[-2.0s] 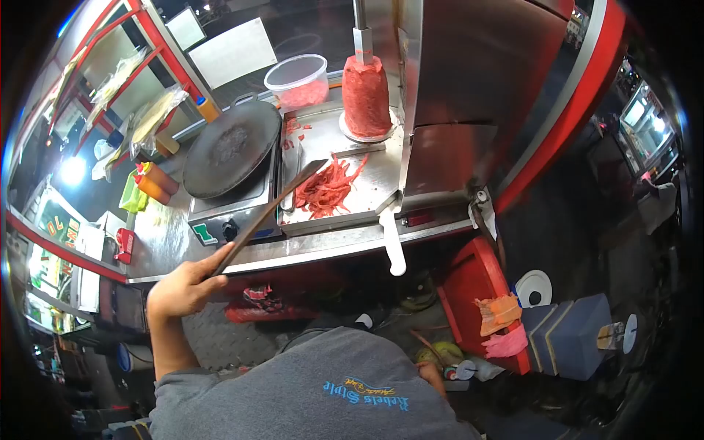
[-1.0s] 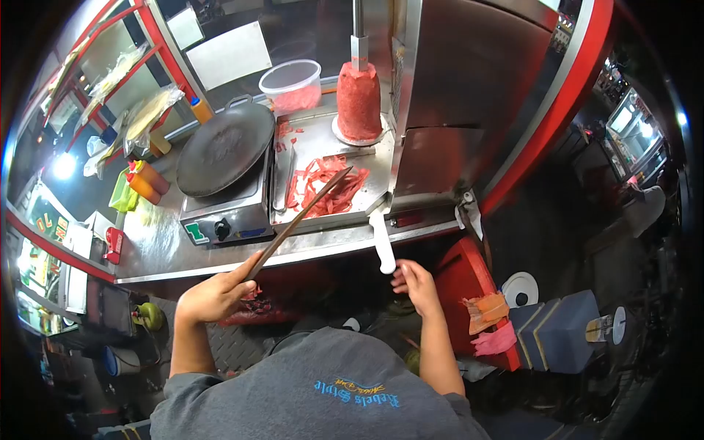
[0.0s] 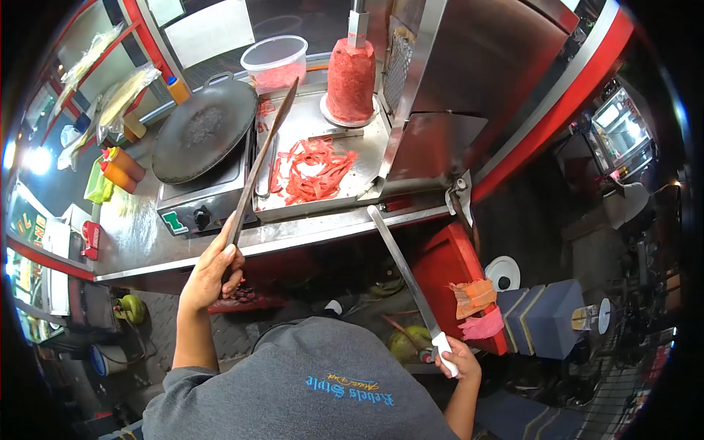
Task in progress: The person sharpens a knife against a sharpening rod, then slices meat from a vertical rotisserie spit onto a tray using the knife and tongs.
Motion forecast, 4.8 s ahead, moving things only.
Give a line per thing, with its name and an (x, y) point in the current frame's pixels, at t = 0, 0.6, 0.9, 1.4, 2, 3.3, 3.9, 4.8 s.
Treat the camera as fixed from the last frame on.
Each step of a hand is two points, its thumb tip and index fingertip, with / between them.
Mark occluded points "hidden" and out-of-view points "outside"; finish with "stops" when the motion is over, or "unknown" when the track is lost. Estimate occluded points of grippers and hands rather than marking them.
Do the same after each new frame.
long wooden spatula: (260, 163) (296, 158) (306, 138) (310, 142) (316, 138) (313, 154) (314, 147) (319, 138)
long white-handled knife: (412, 288) (356, 167) (338, 87) (349, 97) (357, 142) (363, 96) (362, 124) (355, 149)
left hand: (231, 247)/(236, 216) (283, 219)/(283, 190) (292, 219)/(289, 190) (298, 228)/(292, 196) (314, 215)/(302, 185) (309, 237)/(300, 203) (310, 237)/(299, 206) (323, 213)/(308, 180)
right hand: (443, 354)/(435, 341) (391, 274)/(389, 244) (355, 193)/(360, 162) (361, 208)/(364, 184) (368, 239)/(372, 217) (368, 207)/(375, 182) (369, 236)/(379, 210) (372, 253)/(375, 233)

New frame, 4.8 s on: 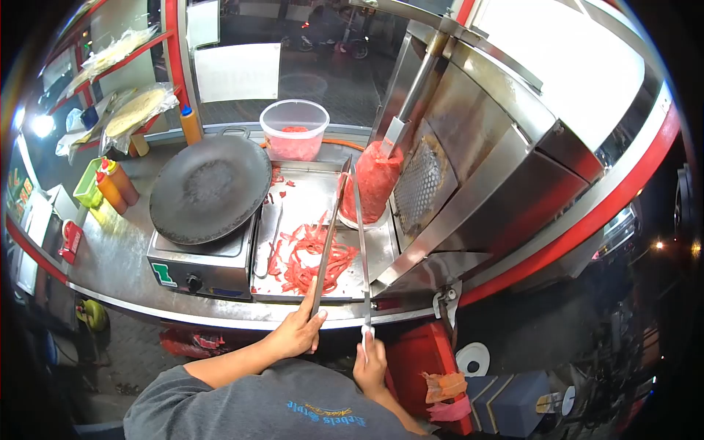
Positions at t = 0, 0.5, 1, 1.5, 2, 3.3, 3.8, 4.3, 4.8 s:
long wooden spatula: (330, 239) (322, 246) (324, 254) (327, 253) (326, 247) (328, 246) (319, 253) (324, 250) (327, 242)
long white-handled knife: (363, 255) (359, 246) (368, 225) (356, 219) (349, 230) (361, 216) (374, 200) (369, 215) (362, 238)
left hand: (324, 314)/(313, 277) (313, 313)/(307, 282) (314, 339)/(303, 302) (326, 320)/(312, 284) (310, 275)/(318, 307) (323, 317)/(312, 284) (306, 336)/(298, 302) (314, 330)/(305, 294) (320, 313)/(311, 280)
right hand: (359, 347)/(366, 331) (360, 345)/(369, 322) (359, 320)/(370, 303) (358, 308)/(364, 287) (352, 313)/(362, 281) (361, 307)/(369, 286) (359, 300)/(372, 279) (360, 311)/(372, 292) (362, 332)/(368, 314)

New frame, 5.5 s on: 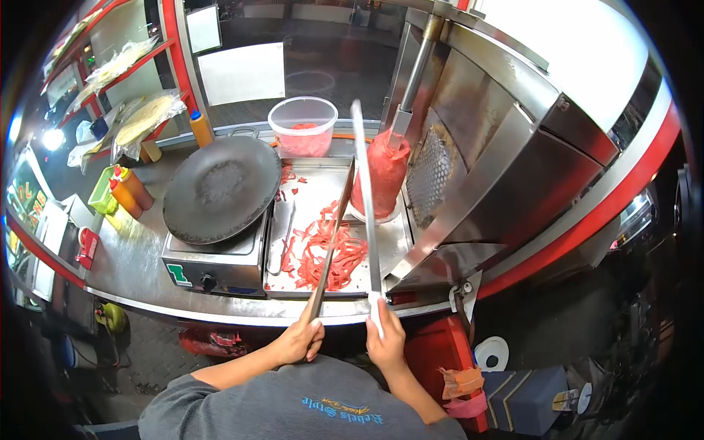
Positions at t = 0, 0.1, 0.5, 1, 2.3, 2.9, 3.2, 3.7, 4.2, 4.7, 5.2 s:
long wooden spatula: (332, 244) (332, 247) (337, 247) (339, 245) (336, 247) (339, 243) (342, 238) (340, 232) (324, 245) (329, 236) (334, 241)
long white-handled knife: (370, 218) (381, 192) (377, 201) (370, 210) (386, 211) (377, 206) (375, 219) (363, 224) (369, 199) (381, 185) (381, 207)
left hand: (321, 322)/(318, 292) (319, 330)/(312, 298) (328, 328)/(317, 295) (334, 316)/(323, 281) (324, 331)/(314, 298) (334, 320)/(322, 286) (340, 319)/(327, 284) (338, 286)/(340, 265) (302, 325)/(307, 299) (316, 316)/(309, 283) (319, 325)/(310, 291)
right hand: (369, 320)/(381, 297) (370, 292)/(383, 269) (372, 298)/(381, 278) (373, 301)/(380, 278) (374, 309)/(385, 289) (371, 302)/(381, 281) (375, 315)/(383, 294) (370, 308)/(375, 282) (368, 297)/(379, 274) (368, 285)/(379, 264) (372, 306)/(383, 287)

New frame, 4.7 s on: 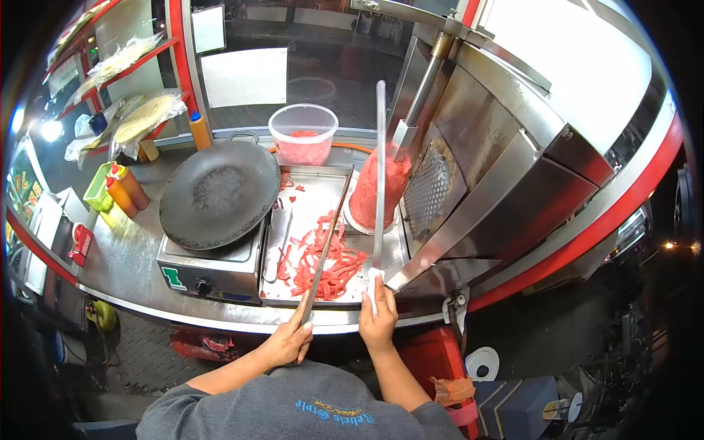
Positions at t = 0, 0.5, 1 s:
long white-handled knife: (381, 198) (379, 219) (373, 248)
left hand: (312, 325)/(306, 292) (314, 334)/(307, 301) (327, 329)/(317, 293)
right hand: (364, 296)/(376, 276) (367, 317)/(379, 298) (367, 339)/(377, 322)

